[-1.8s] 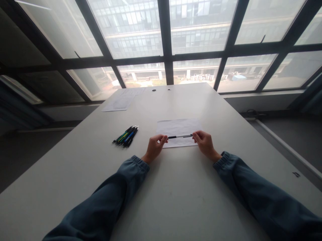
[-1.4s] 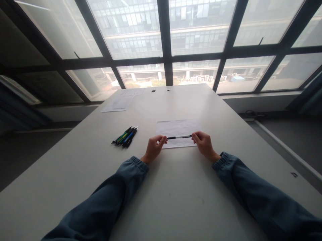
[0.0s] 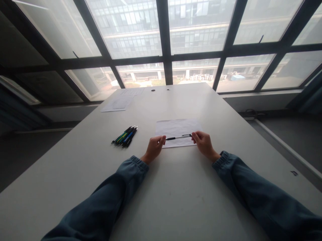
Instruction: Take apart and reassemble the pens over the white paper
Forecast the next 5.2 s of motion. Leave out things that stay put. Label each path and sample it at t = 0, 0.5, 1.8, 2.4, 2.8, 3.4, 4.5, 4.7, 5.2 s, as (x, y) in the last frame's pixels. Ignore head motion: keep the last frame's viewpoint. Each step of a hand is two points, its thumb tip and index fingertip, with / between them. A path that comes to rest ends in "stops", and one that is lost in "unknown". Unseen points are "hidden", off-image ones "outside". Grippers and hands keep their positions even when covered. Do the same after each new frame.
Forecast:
left hand: (166, 136)/(163, 146) (168, 138)/(168, 137) (167, 139)/(168, 142) (165, 139)/(164, 144) (165, 138)/(163, 145) (168, 138)/(168, 134) (168, 138)/(167, 143) (167, 138)/(169, 140) (169, 139)/(168, 138)
right hand: (193, 133)/(193, 140) (191, 134)/(190, 133) (190, 135)/(191, 138) (189, 137)/(190, 140) (189, 138)/(190, 140) (191, 134)/(192, 137) stops

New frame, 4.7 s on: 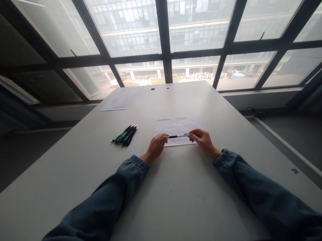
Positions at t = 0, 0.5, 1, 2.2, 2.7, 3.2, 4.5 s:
left hand: (167, 137)/(169, 138) (169, 138)/(169, 137) (169, 137)/(168, 142) (170, 139)/(169, 138) (169, 138)/(168, 142) (167, 137)/(167, 145) (160, 136)/(164, 137)
right hand: (190, 135)/(190, 134) (190, 134)/(191, 134) (190, 134)/(191, 134) (191, 134)/(191, 134) (191, 134)/(191, 134) (193, 132)/(192, 133) (195, 130)/(195, 131)

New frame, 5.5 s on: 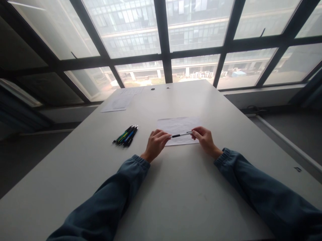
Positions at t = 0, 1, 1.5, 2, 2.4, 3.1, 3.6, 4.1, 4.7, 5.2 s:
pen barrel with black grip: (183, 134) (183, 134) (190, 130) (190, 124) (183, 132) (179, 133) stops
thin ink refill: hidden hidden (174, 133) (174, 135) (178, 140) (179, 140) (185, 139) (184, 140) stops
left hand: (170, 138)/(171, 136) (172, 139)/(172, 136) (167, 135)/(168, 134) (168, 136)/(169, 137) (172, 141)/(173, 141) (173, 142)/(174, 143) (171, 141)/(171, 142) (171, 141)/(172, 141) (156, 134)/(160, 129) (157, 135)/(159, 134)
right hand: (193, 131)/(192, 131) (192, 131)/(192, 132) (200, 127)/(199, 126) (198, 127)/(197, 126) (191, 130)/(189, 130) (184, 138)/(183, 137) (189, 137)/(189, 140) (189, 138)/(188, 140) (195, 128)/(193, 129) (193, 129)/(192, 130)

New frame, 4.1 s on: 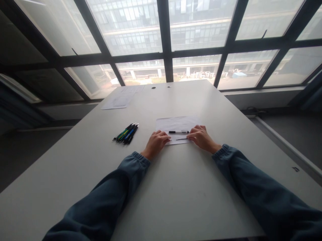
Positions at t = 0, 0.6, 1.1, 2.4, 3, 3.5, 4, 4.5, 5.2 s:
thin ink refill: (184, 139) (184, 140) (184, 140) (181, 139) (179, 138) (176, 139) (175, 139) (177, 136) (175, 135)
left hand: (170, 140)/(171, 139) (156, 132)/(160, 128) (157, 134)/(159, 132) (166, 140)/(165, 141) (167, 140)/(167, 141) (169, 140)/(168, 141) (170, 140)/(169, 140) (160, 134)/(160, 133) (167, 136)/(166, 135)
right hand: (188, 137)/(187, 139) (194, 127)/(193, 128) (192, 128)/(191, 130) (186, 137)/(187, 140) (185, 137)/(186, 139) (182, 138)/(183, 140) (180, 139)/(181, 141) (183, 137)/(183, 138) (182, 136)/(182, 138)

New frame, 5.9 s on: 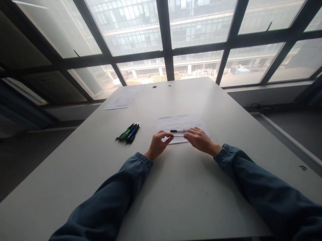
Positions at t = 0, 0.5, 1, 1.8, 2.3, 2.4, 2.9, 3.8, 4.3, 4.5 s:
pen barrel with black grip: (181, 131) (181, 131) (181, 131) (183, 133) (188, 127) (188, 127) (188, 128) (181, 133) stops
thin ink refill: (180, 137) (179, 138) (178, 138) (171, 131) (166, 130) (166, 129) (167, 130) hidden hidden hidden
left hand: (174, 138)/(174, 136) (176, 140)/(176, 138) (175, 139)/(176, 141) (167, 133)/(168, 134) (162, 132)/(163, 132) (162, 132)/(163, 132) (163, 133)/(164, 134) (169, 136)/(169, 138) (169, 137)/(170, 135) (169, 136)/(171, 134)
right hand: (185, 137)/(185, 139) (184, 138)/(185, 142) (184, 138)/(182, 139) (189, 133)/(190, 134) (196, 127)/(195, 129) (196, 128)/(194, 129) (195, 128)/(194, 130) (189, 133)/(188, 134) stops

